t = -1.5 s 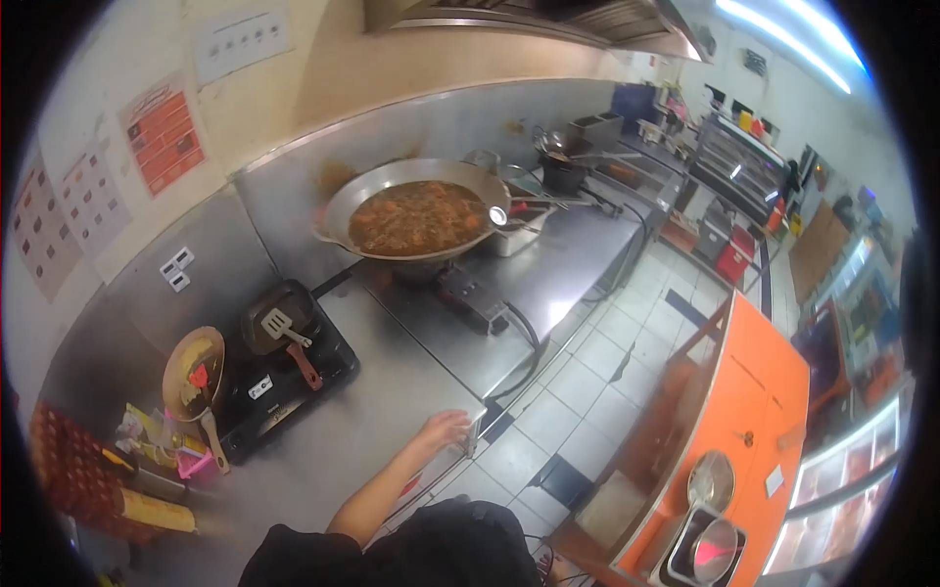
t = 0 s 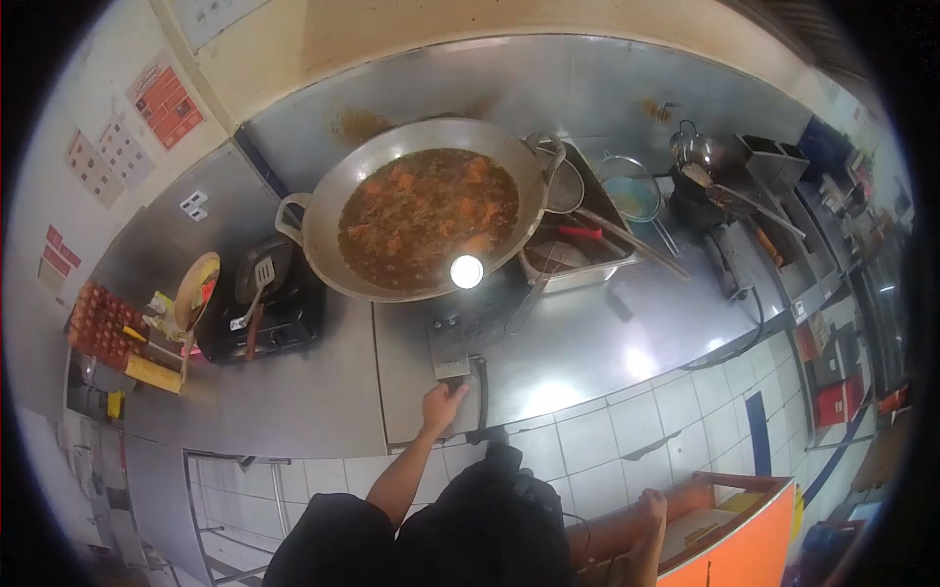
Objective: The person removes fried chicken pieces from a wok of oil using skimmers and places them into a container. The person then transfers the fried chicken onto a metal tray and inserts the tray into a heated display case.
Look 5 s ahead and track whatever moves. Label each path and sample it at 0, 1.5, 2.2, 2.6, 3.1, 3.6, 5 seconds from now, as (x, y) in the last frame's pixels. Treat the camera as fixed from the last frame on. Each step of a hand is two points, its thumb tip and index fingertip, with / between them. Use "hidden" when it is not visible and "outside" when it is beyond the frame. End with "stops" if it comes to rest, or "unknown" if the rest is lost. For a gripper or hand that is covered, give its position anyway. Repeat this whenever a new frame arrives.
large long-handled mesh skimmer: (576, 208) (576, 208) (590, 204) (645, 174) (645, 125) (617, 161) (269, 218)
small wire-handled mesh skimmer: (558, 179) (558, 179) (558, 179) (558, 180) hidden hidden (445, 176)
left hand: (464, 389)/(448, 399) (645, 354)/(637, 346) (681, 278)/(682, 264) (673, 191)/(669, 194) (645, 57)/(646, 88) (734, 66)/(721, 86) (95, 112)/(100, 131)
right hand: (643, 492)/(639, 491) (670, 241)/(662, 247) (685, 199)/(688, 208) (693, 194)/(693, 200) (735, 199)/(728, 192) (742, 239)/(738, 230) (509, 194)/(504, 187)

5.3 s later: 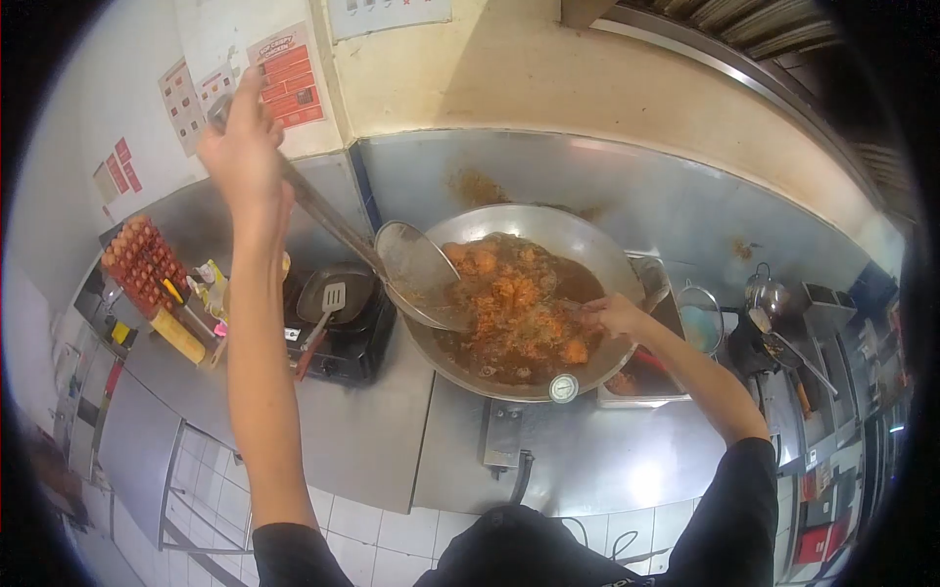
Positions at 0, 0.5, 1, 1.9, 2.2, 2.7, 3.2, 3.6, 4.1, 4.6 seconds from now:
large long-handled mesh skimmer: (385, 273) (386, 298) (397, 313) (422, 332) (405, 324) (371, 284) (363, 290) (363, 295) (390, 310) (426, 308)
small wire-handled mesh skimmer: (517, 291) (554, 281) (554, 294) (486, 260) (593, 256) (577, 333) (520, 314) (536, 301) (572, 270) (501, 248)
scoop of fried chicken pieces: (514, 291) (547, 283) (547, 294) (484, 314) (488, 297) (460, 255) (449, 262) (449, 264) (455, 289) (461, 287)
scoop of fried chicken pieces: hidden hidden hidden hidden hidden (556, 328) (528, 315) (543, 297) (570, 267) (502, 281)
left hand: (255, 72)/(250, 104) (180, 218)/(191, 255) (187, 284)/(202, 313) (254, 333)/(266, 356) (224, 335)/(236, 357) (170, 305)/(183, 327) (173, 309)/(187, 330) (175, 321)/(189, 341) (213, 317)/(227, 335) (250, 297)/(264, 315)
right hand: (586, 320)/(584, 313) (624, 328)/(619, 315) (640, 348)/(632, 333) (599, 357)/(582, 318) (677, 325)/(670, 310) (664, 368)/(659, 359) (586, 362)/(584, 354) (607, 365)/(602, 352) (648, 354)/(643, 332) (610, 347)/(600, 310)

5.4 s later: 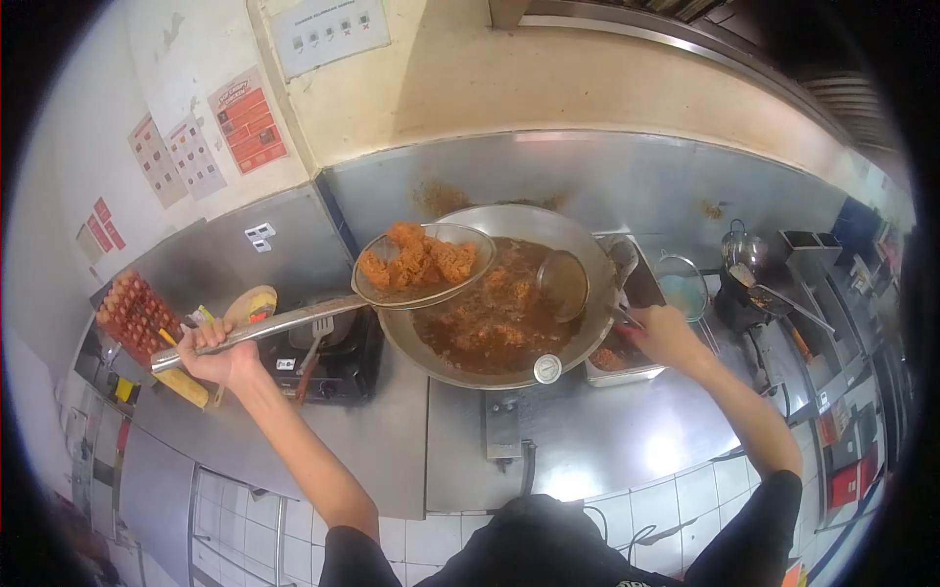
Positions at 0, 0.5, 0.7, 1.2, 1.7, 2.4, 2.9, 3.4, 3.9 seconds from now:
large long-handled mesh skimmer: (361, 298) (342, 293) (340, 293) (337, 307) (337, 324) (364, 319) (393, 317) (403, 327) (404, 331)
small wire-handled mesh skimmer: (561, 285) (508, 330) (476, 316) (459, 285) (473, 266) (516, 241) (468, 253) (465, 255) (447, 258)
scoop of fried chicken pieces: (399, 264) (375, 258) (374, 257) (369, 269) (370, 285) (394, 286) (416, 289) (424, 302) (425, 307)
scoop of fried chicken pieces: (449, 260) (427, 250) (427, 251) (423, 262) (421, 278) (441, 286) hidden hidden hidden
scoop of fried chicken pieces: hidden hidden (476, 309) (462, 282) (476, 263) (514, 237) (466, 259) (461, 268) (453, 281)
left hand: (186, 332)/(198, 346) (168, 333)/(180, 349) (169, 338)/(183, 353) (168, 356)/(183, 371) (170, 374)/(185, 388) (218, 345)/(232, 361) (248, 332)/(263, 347) (256, 348)/(270, 361) (258, 352)/(272, 366)
right hand: (639, 333)/(630, 317) (572, 343)/(567, 327) (545, 339)/(544, 329) (512, 330)/(512, 319) (528, 308)/(525, 300) (614, 308)/(607, 284) (586, 323)/(578, 290) (594, 326)/(574, 290) (600, 343)/(568, 300)

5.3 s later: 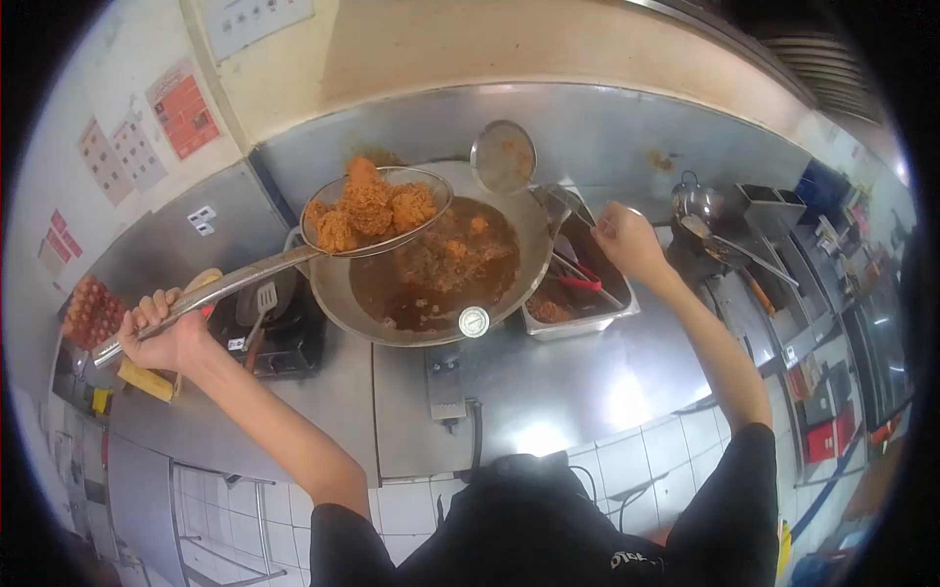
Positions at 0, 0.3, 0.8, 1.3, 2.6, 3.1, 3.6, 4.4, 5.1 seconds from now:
large long-handled mesh skimmer: (314, 249) (340, 226) (480, 258) (567, 172) (552, 290) (547, 284) (547, 269) stops
small wire-handled mesh skimmer: (504, 157) (527, 168) (578, 212) (646, 144) (587, 211) (570, 137) (496, 189) (375, 239) (382, 246)
scoop of fried chicken pieces: (350, 220) (387, 190) (529, 222) (604, 151) (564, 269) (558, 258) (562, 232) hidden hidden
scoop of fried chicken pieces: (382, 197) (427, 167) (565, 199) (626, 137) (578, 252) (570, 238) hidden hidden hidden
left hand: (126, 314)/(142, 329) (113, 317)/(136, 335) (324, 355)/(346, 379) (584, 192)/(586, 213) (526, 371)/(536, 372) (535, 364)/(533, 359) (547, 359)/(531, 354) (556, 364)/(540, 357) (450, 519)/(452, 523)
right hand: (597, 231)/(607, 225) (616, 237)/(626, 237) (644, 238)/(649, 242) (716, 195)/(724, 202) (668, 245)/(671, 241) (659, 186)/(664, 193) (570, 214)/(566, 203) (450, 250)/(448, 245) (461, 240)/(458, 240)

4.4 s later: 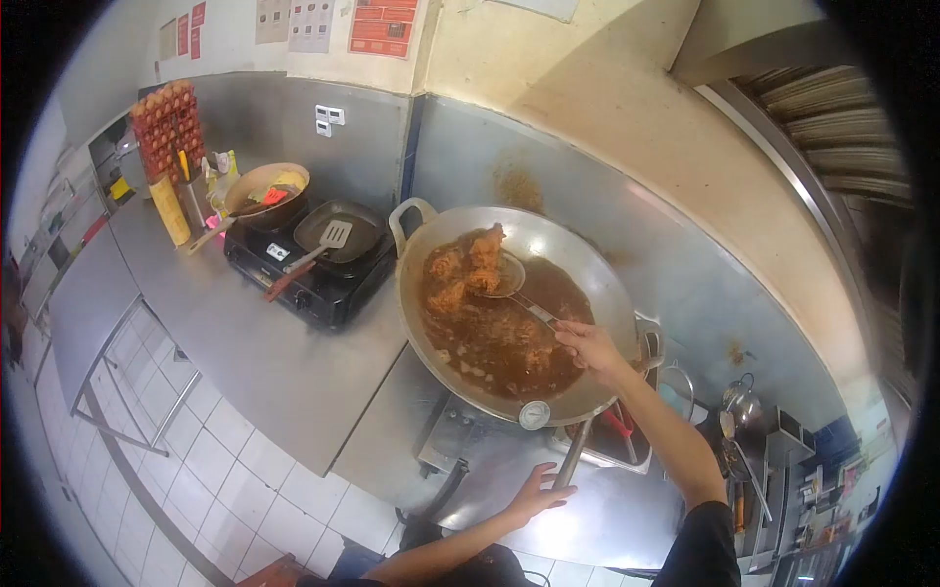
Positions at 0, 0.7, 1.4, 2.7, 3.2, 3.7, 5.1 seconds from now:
small wire-handled mesh skimmer: (496, 274) (504, 290) (646, 341) (688, 328) (697, 344) (697, 350) (534, 329)
scoop of fried chicken pieces: (485, 260) (485, 277) (632, 325) (673, 311) (691, 341) (665, 361) hidden
left hand: (571, 488)/(556, 470) (374, 550)/(370, 551) (389, 573)/(384, 571) (423, 570)/(421, 572) (412, 568)/(407, 568) (420, 564)/(415, 561) (382, 572)/(376, 567)
right hand: (559, 337)/(555, 329) (578, 338)/(570, 333) (694, 393)/(687, 387) (723, 391)/(714, 382) (711, 392)/(715, 382) (704, 402)/(710, 388) (600, 389)/(599, 369)

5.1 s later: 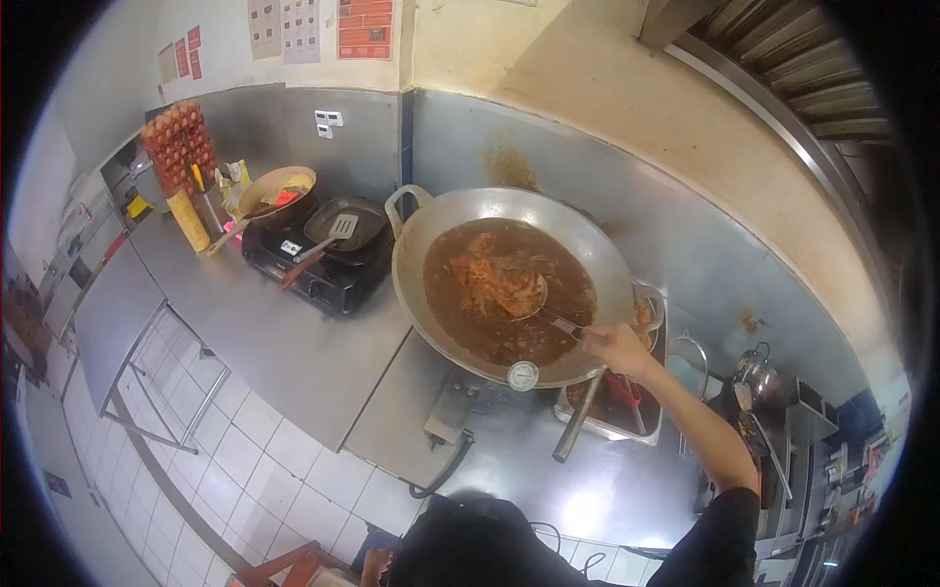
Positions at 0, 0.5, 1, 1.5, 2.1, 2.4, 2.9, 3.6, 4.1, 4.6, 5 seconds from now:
small wire-handled mesh skimmer: (519, 293) (469, 273) (464, 287) (505, 299) (623, 312) (674, 297) (721, 304) (695, 299) (702, 297) (710, 265) (609, 300)
scoop of fried chicken pieces: (504, 283) (464, 272) (458, 281) (491, 291) (597, 295) (645, 277) (704, 293) (658, 323) (658, 323) hidden hidden
left hand: (395, 548)/(389, 544) (368, 530)/(365, 533) (366, 528)/(364, 530) (375, 527)/(370, 528) (412, 534)/(404, 531) (426, 545)/(421, 545) (426, 556)/(422, 556) (424, 558)/(421, 551) (418, 543)/(413, 540) (411, 530)/(407, 527) (407, 524)/(402, 526)
right hand: (587, 349)/(588, 331) (552, 336)/(552, 315) (560, 342)/(553, 329) (608, 372)/(599, 355) (678, 396)/(675, 379) (728, 382)/(720, 367) (745, 366)/(745, 353) (714, 357)/(712, 337) (727, 362)/(732, 346) (746, 359)/(749, 342) (678, 366)/(677, 341)

